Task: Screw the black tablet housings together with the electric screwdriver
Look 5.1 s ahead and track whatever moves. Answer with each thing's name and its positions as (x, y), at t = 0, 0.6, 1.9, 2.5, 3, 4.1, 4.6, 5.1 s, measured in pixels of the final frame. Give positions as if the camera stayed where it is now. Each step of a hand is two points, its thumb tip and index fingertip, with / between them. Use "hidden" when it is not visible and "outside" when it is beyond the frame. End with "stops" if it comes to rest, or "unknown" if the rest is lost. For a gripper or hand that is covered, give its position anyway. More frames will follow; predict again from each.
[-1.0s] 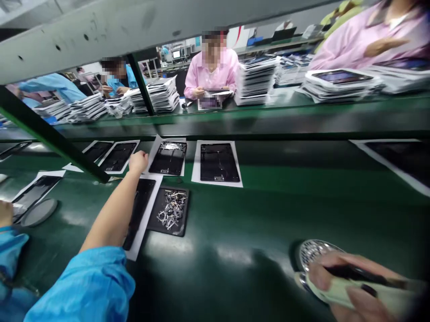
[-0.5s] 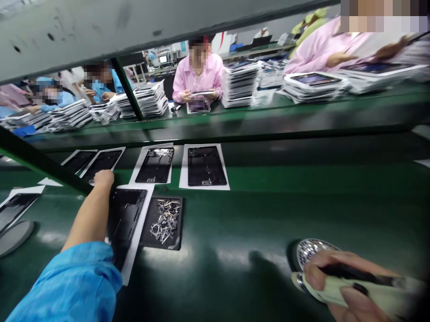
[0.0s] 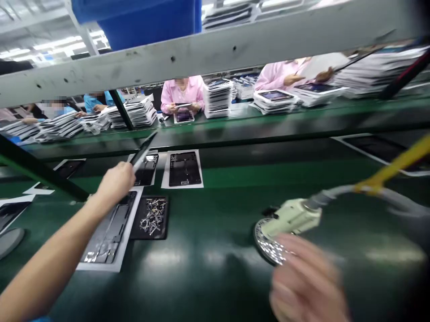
pale green electric screwdriver: (290, 219) (290, 219) (320, 223) (321, 230) (308, 229) (198, 224) (198, 217) (310, 225)
black tablet housing on white foam sheet: (141, 154) (238, 301) (234, 295) stops
left hand: (129, 174)/(128, 176) (165, 232)/(170, 234) (194, 229)/(199, 230) (206, 251)/(200, 230) (193, 231)/(199, 226) (193, 229)/(202, 228) (193, 228)/(200, 231) (217, 225)/(213, 212)
right hand: (255, 260)/(259, 233) (257, 295)/(250, 293) (274, 217)/(274, 227) (272, 214)/(277, 205) (272, 216)/(276, 210) (190, 216)/(195, 205) (188, 214)/(193, 205) (277, 208)/(285, 202)

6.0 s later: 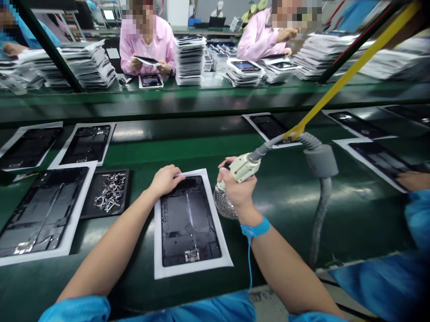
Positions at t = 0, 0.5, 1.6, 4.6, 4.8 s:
pale green electric screwdriver: (241, 170) (234, 199) (248, 197) (240, 182) (234, 180)
black tablet housing on white foam sheet: (188, 220) (188, 207) (186, 207) (118, 140) (118, 140)
black tablet housing on white foam sheet: (86, 144) (86, 144) (86, 144) (55, 133) (70, 131)
left hand: (182, 176)/(180, 179) (183, 169)/(180, 171) (158, 195)/(153, 197) (48, 141)/(46, 139) (51, 147)/(56, 144)
right hand: (219, 169)/(226, 162) (212, 197)/(214, 187) (222, 194)/(226, 184) (214, 182)/(215, 174) (212, 177)/(213, 170)

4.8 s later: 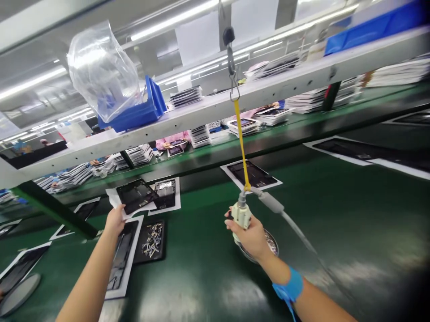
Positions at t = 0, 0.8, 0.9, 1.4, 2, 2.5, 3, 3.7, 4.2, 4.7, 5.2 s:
pale green electric screwdriver: (241, 218) (239, 208) (239, 208) (239, 208) (239, 208) (239, 208) (234, 210) (244, 211) stops
black tablet housing on white foam sheet: (136, 195) (224, 301) (222, 296) (229, 294) (224, 301) stops
left hand: (126, 206)/(128, 204) (189, 289)/(190, 283) (190, 281)/(192, 277) (196, 275)/(198, 277) (162, 240)/(164, 238) (154, 229)/(151, 232) (182, 238)/(183, 237) (194, 247)/(198, 251) (198, 253)/(198, 247) (192, 245)/(195, 246) (189, 241)/(194, 242)
right hand: (226, 218)/(228, 212) (237, 288)/(234, 276) (236, 293)/(229, 269) (245, 272)/(240, 266) (247, 288)/(247, 284) (247, 277)/(247, 277) (227, 227)/(237, 209) (235, 217)/(238, 205) (237, 215)/(242, 208) stops

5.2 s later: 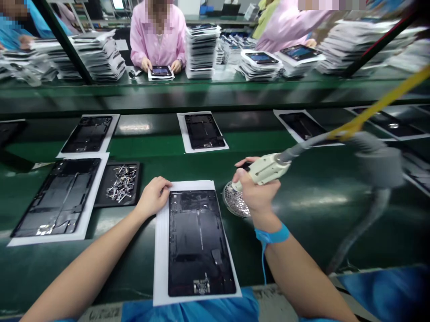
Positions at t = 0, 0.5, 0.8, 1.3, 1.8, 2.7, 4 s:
pale green electric screwdriver: (263, 171) (173, 176) (170, 174) (228, 169) (268, 169) stops
black tablet housing on white foam sheet: (198, 241) (198, 241) (198, 241) (198, 241) (198, 241) (194, 227) (194, 211)
left hand: (165, 189)/(171, 190) (166, 186)/(170, 190) (168, 185)/(171, 189) (165, 185)/(171, 186) (191, 189)/(185, 183) (188, 181)/(185, 183) (185, 170)/(184, 172)
right hand: (238, 169)/(246, 163) (160, 181)/(164, 170) (161, 181)/(164, 171) (200, 171)/(207, 160) (239, 167)/(246, 159) (238, 167)/(244, 160) (240, 166)/(249, 161)

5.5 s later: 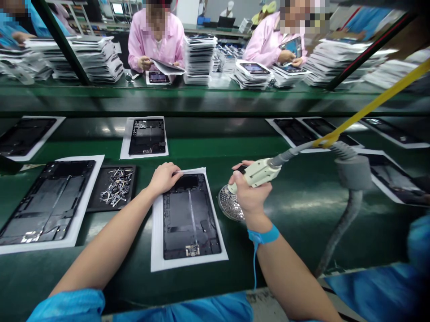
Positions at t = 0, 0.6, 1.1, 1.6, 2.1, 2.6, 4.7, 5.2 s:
pale green electric screwdriver: (257, 174) (256, 175) (260, 176) (258, 187) (253, 187) (242, 211) hidden hidden
black tablet housing on white foam sheet: (189, 216) (189, 216) (189, 216) (189, 216) (189, 216) (189, 215) (111, 139) (111, 139)
black tablet housing on white foam sheet: (147, 136) (147, 136) (147, 136) (147, 136) (147, 136) (147, 136) (147, 136) (24, 140)
left hand: (181, 173)/(180, 176) (181, 173)/(180, 175) (189, 178)/(189, 173) (213, 206)/(209, 212) (213, 206)/(208, 211) (187, 204)/(186, 199) (87, 164)/(87, 165) (79, 167)/(87, 167)
right hand: (234, 171)/(242, 165) (232, 172)/(240, 166) (235, 173)/(243, 166) (229, 184)/(236, 176) (227, 185)/(233, 176) (214, 213)/(216, 199) unknown

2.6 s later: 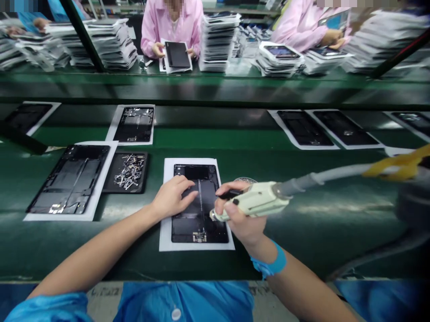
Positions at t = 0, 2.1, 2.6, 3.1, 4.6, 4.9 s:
pale green electric screwdriver: (255, 201) hidden hidden hidden (264, 170) (267, 184)
black tablet housing on white foam sheet: (198, 203) (123, 121) stops
black tablet housing on white foam sheet: (134, 124) (134, 124) (116, 132) (110, 116) (196, 225) (198, 225)
left hand: (196, 192)/(195, 188) (102, 149)/(102, 150) (95, 151)/(102, 152) (94, 122)/(97, 125) (211, 198)/(211, 194) (214, 206)/(214, 202)

